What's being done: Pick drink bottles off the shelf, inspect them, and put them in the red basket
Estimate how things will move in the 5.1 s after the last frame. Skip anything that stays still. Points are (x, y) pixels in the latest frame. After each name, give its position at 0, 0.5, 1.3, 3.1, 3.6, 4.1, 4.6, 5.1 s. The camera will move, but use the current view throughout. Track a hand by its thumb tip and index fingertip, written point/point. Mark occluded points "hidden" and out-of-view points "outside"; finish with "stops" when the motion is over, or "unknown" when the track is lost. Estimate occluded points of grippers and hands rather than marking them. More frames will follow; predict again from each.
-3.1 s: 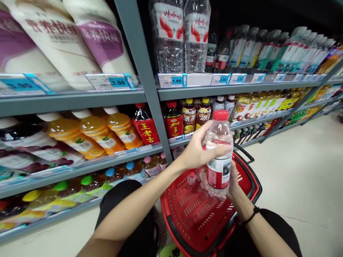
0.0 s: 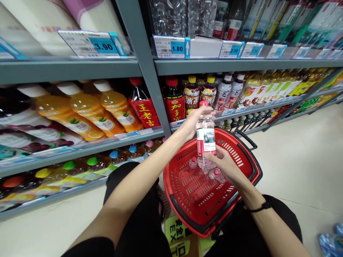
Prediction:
red-capped water bottle: (206, 138) (213, 137) hidden hidden hidden hidden hidden hidden
white-capped Wahaha water bottle: (169, 13) (169, 13) hidden outside outside (202, 47) (225, 123) (227, 130)
left hand: (212, 109)/(213, 111) (218, 126)/(211, 130) (200, 172)/(199, 169) (193, 5)/outside (197, 1)/outside (230, 85)/(171, 20) (242, 127)/(224, 111) (243, 135)/(227, 100)
right hand: (202, 155)/(202, 150) (212, 153)/(220, 142) (220, 163)/(222, 162) unknown

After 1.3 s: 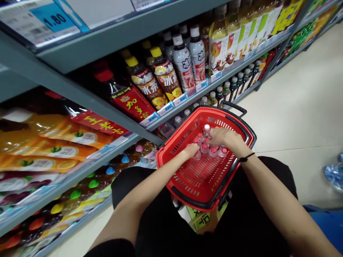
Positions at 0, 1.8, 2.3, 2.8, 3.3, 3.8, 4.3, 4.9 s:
white-capped Wahaha water bottle: hidden hidden hidden hidden (177, 99) (174, 111) (168, 111) (171, 112)

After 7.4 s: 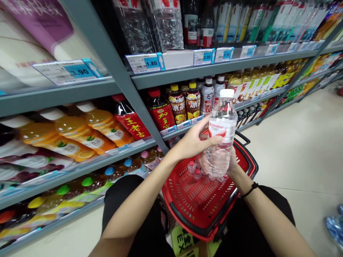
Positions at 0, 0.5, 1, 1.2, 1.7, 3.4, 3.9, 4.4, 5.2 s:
white-capped Wahaha water bottle: (221, 134) (208, 130) (207, 140) (208, 147) (208, 183) (209, 186) (209, 186) (209, 186) hidden
white-capped Wahaha water bottle: (169, 16) (169, 16) (169, 16) (169, 16) (169, 16) (169, 16) (163, 3) (182, 67) (208, 147)
left hand: (224, 141)/(224, 116) (208, 121)/(210, 108) (212, 133)/(210, 126) (211, 148)/(207, 140) (212, 183)/(207, 178) (183, 66)/(186, 63) (184, 32)/(159, 27) unknown
right hand: (221, 135)/(204, 143) (215, 132)/(201, 136) (215, 134)/(204, 140) (212, 141)/(208, 148) (212, 153)/(215, 156) unknown

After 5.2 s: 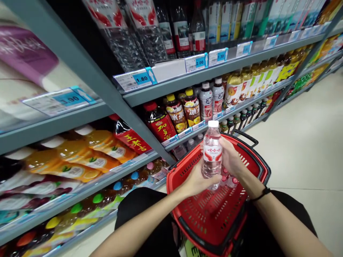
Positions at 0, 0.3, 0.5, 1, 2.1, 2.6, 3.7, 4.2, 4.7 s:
white-capped Wahaha water bottle: (212, 156) (216, 154) (218, 155) (228, 170) (219, 166) (222, 168) (223, 170) stops
left hand: (223, 178)/(216, 161) (222, 178)/(213, 162) (222, 177)/(210, 165) (228, 196)/(221, 180) (221, 183)/(215, 174) (223, 189)/(221, 178) (223, 190)/(218, 176) (223, 189)/(213, 179) (225, 191)/(219, 178)
right hand: (217, 139)/(211, 138) (218, 145)/(211, 138) (221, 136)/(218, 138) (238, 142)/(217, 149) (229, 132)/(212, 145) (232, 137)/(215, 151) (230, 140)/(217, 155) (236, 145)/(223, 154) (231, 142)/(217, 148)

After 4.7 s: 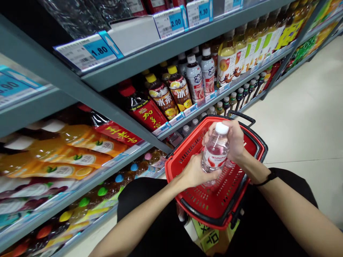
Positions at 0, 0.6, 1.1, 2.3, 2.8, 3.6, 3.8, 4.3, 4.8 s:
right hand: (222, 121)/(208, 129) (219, 120)/(207, 128) (216, 120)/(207, 134) (218, 122)/(209, 138) (218, 122)/(209, 138) (218, 123)/(208, 140) (217, 124)/(209, 142) (211, 130)/(208, 152) (213, 127)/(206, 149)

